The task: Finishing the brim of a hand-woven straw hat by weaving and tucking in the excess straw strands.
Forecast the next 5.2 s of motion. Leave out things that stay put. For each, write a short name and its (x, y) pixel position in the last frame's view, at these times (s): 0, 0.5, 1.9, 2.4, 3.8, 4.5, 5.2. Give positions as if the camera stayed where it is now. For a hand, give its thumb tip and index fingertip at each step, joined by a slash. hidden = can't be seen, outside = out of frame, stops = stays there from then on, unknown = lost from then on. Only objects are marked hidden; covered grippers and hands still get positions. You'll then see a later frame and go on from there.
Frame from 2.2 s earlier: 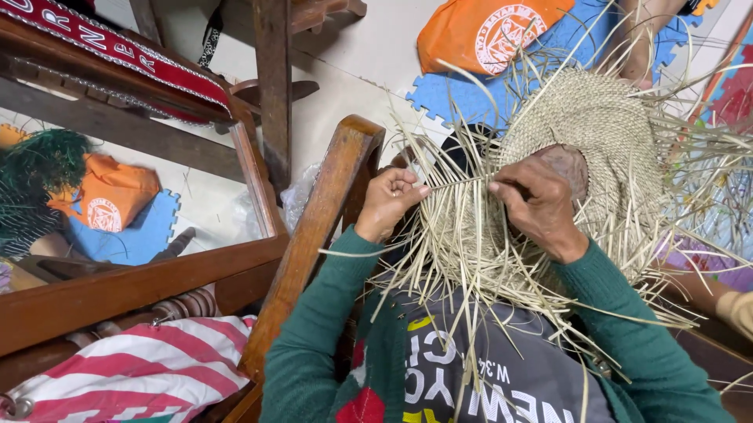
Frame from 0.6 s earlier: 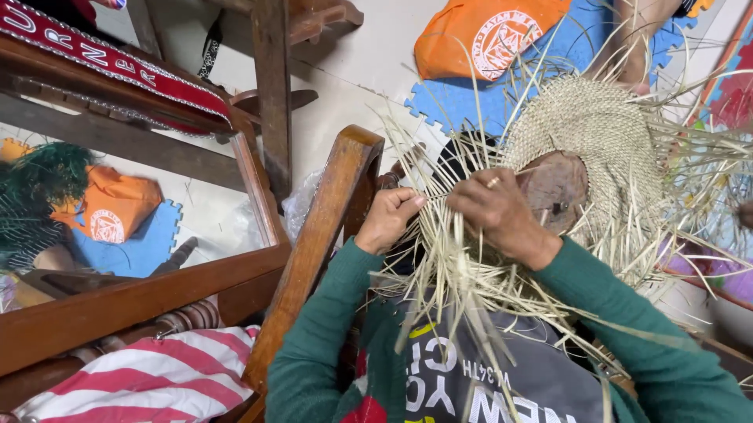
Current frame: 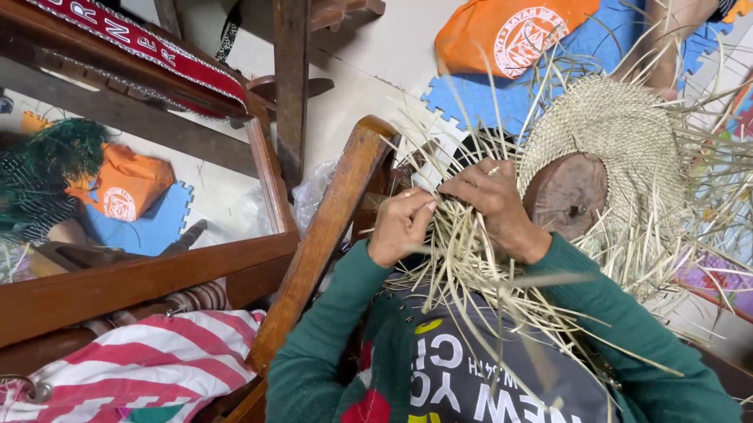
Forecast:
woven straw hat on a wooden form: (565, 192) (567, 193) (582, 212) (586, 212) (579, 197) (574, 197) (573, 195)
left hand: (433, 204)/(440, 209) (437, 209)/(444, 207) (453, 212)/(438, 214) (446, 202)/(451, 210) (455, 195)/(450, 196) (458, 197)/(454, 201) (452, 195)/(461, 193)
right hand: (455, 219)/(439, 191) (461, 225)/(444, 191) (445, 196)/(453, 196) (453, 212)/(454, 206) (462, 197)/(463, 182) (451, 189)/(460, 181) (466, 191)/(465, 178)

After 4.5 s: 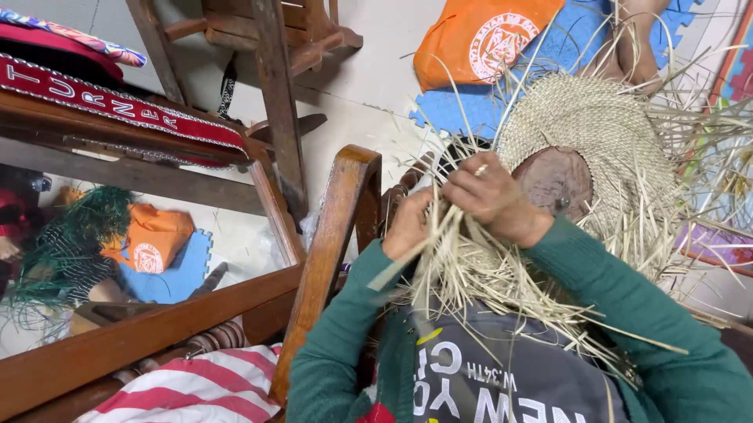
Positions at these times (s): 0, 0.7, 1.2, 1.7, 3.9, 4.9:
left hand: (447, 206)/(445, 210) (443, 204)/(452, 201) (455, 195)/(456, 197) (449, 193)/(448, 186) (451, 183)/(459, 177) (464, 194)/(464, 192)
right hand: (435, 200)/(443, 191) (450, 200)/(449, 187) (457, 223)/(460, 210) (457, 189)/(462, 185) (462, 183)/(460, 180) (471, 188)/(475, 193)

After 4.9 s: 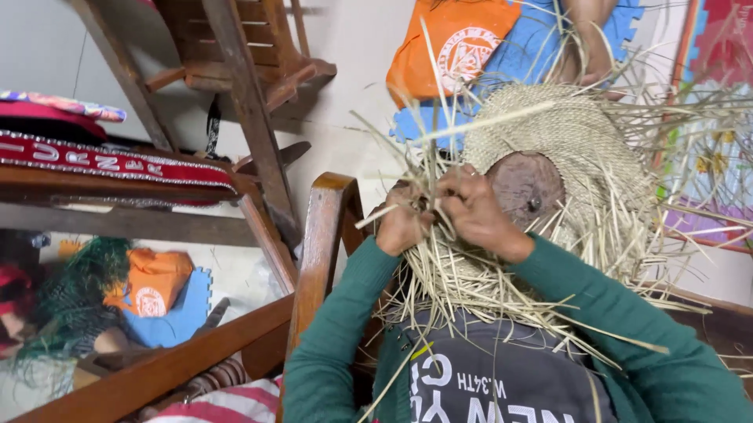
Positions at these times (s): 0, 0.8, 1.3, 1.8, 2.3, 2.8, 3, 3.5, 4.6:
left hand: (436, 204)/(435, 202) (439, 207)/(443, 206) (434, 202)/(438, 202) (432, 194)/(427, 182) (431, 219)/(441, 208) (441, 206)/(439, 203) (438, 205)/(432, 202) (436, 201)/(428, 191) (439, 228)/(432, 229)
right hand: (436, 199)/(441, 203) (443, 200)/(448, 192) (447, 199)/(448, 198) (438, 200)/(440, 191) (447, 187)/(444, 184) (451, 202)/(445, 190) (450, 210)/(451, 209) (437, 209)/(446, 202) (446, 309)/(437, 294)

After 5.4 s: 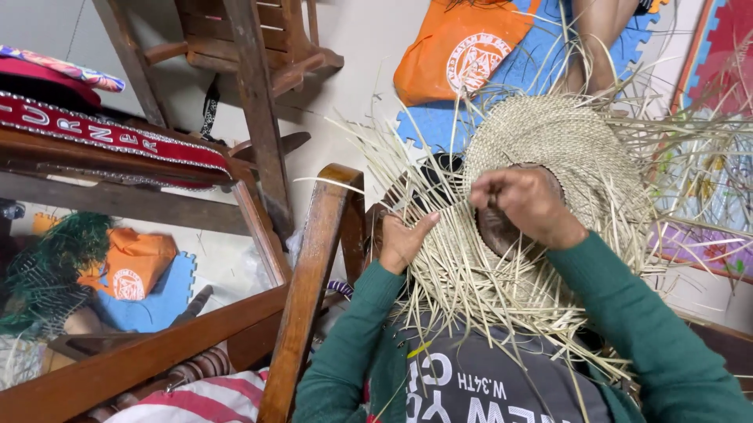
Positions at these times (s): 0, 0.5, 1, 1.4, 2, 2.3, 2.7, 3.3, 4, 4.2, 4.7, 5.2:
left hand: (433, 223)/(427, 228) (436, 215)/(419, 238) (423, 210)/(385, 190) (415, 211)/(377, 192) (412, 209)/(372, 192) (438, 226)/(429, 225) (366, 182)/(391, 181) (416, 219)/(412, 225) (319, 190)/(323, 189) (361, 226)/(353, 228) (456, 203)/(453, 200) (463, 201)/(449, 200)
right hand: (521, 184)/(482, 177) (548, 154)/(497, 152) (558, 154)/(503, 152) (558, 155)/(503, 153) (564, 153)/(503, 157) (565, 150)/(505, 153) (513, 171)/(493, 159) (418, 303)/(414, 295) (430, 310)/(420, 293) stops

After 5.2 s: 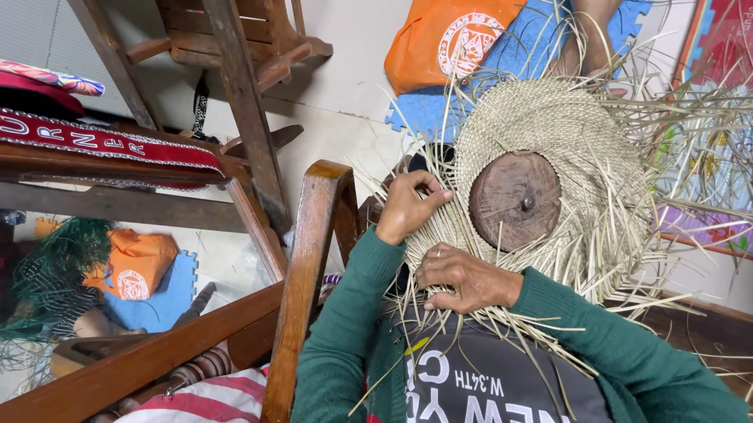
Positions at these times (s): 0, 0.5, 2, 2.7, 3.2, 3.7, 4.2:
woven straw hat on a wooden form: (529, 196) (530, 195) (529, 224) (520, 225) (514, 218) (495, 216) (507, 213)
left hand: (451, 195)/(438, 193) (453, 171)/(448, 174) (418, 240)/(414, 256) (411, 239)/(395, 259) (405, 246)/(403, 246) (392, 252)/(393, 256) (367, 278)/(352, 260)
right hand: (421, 308)/(414, 291) (421, 306)/(413, 288) (471, 389)/(450, 354) outside outside (699, 393)/(691, 396) (648, 410)/(633, 412)

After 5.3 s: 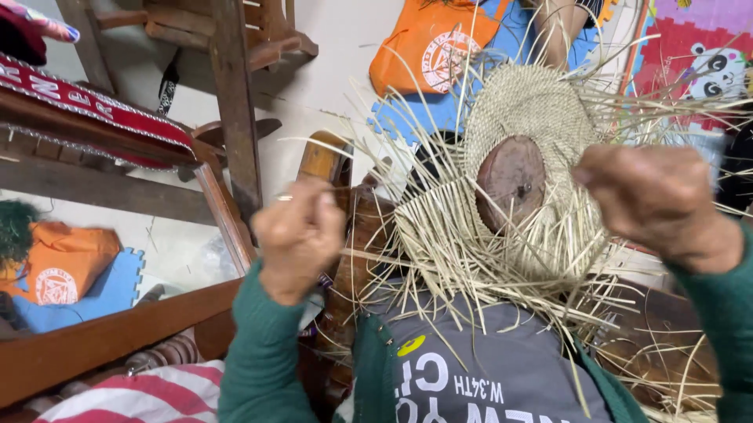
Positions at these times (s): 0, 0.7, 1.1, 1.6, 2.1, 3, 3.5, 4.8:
single thin straw strand: (406, 256) (476, 135) (520, 172) (515, 176) (479, 179) (489, 175) (503, 176) (410, 195)
left hand: (322, 196)/(331, 188) (423, 140)/(426, 118) (488, 230)/(473, 249) (498, 232)/(500, 209) (466, 193)/(481, 179) (285, 169)/(291, 155) (442, 191)/(458, 199) (363, 207)/(367, 207)
right hand: (593, 161)/(586, 169) (547, 114)/(527, 117) (559, 58)/(552, 75) (556, 132)/(529, 126) (496, 180)/(473, 171) (682, 130)/(682, 130) (553, 142)/(550, 160) (437, 193)/(436, 192)

